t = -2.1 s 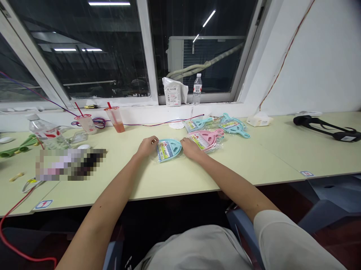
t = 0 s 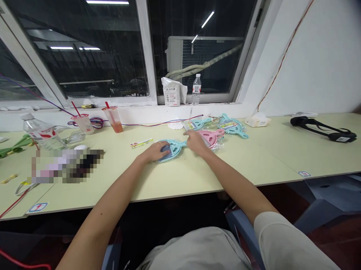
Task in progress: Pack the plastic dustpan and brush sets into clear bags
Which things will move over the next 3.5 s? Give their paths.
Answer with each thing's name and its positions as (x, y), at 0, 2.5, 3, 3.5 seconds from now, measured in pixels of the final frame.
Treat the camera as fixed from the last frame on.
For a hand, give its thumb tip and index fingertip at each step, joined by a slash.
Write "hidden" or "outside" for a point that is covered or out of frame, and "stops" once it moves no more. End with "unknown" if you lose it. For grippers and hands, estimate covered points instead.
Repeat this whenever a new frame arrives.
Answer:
blue dustpan and brush set with label: (228, 125) hidden (206, 131) (208, 131)
left hand: (170, 151)/(171, 145) (169, 152)/(171, 145) (170, 151)/(170, 146) (160, 143)/(162, 141)

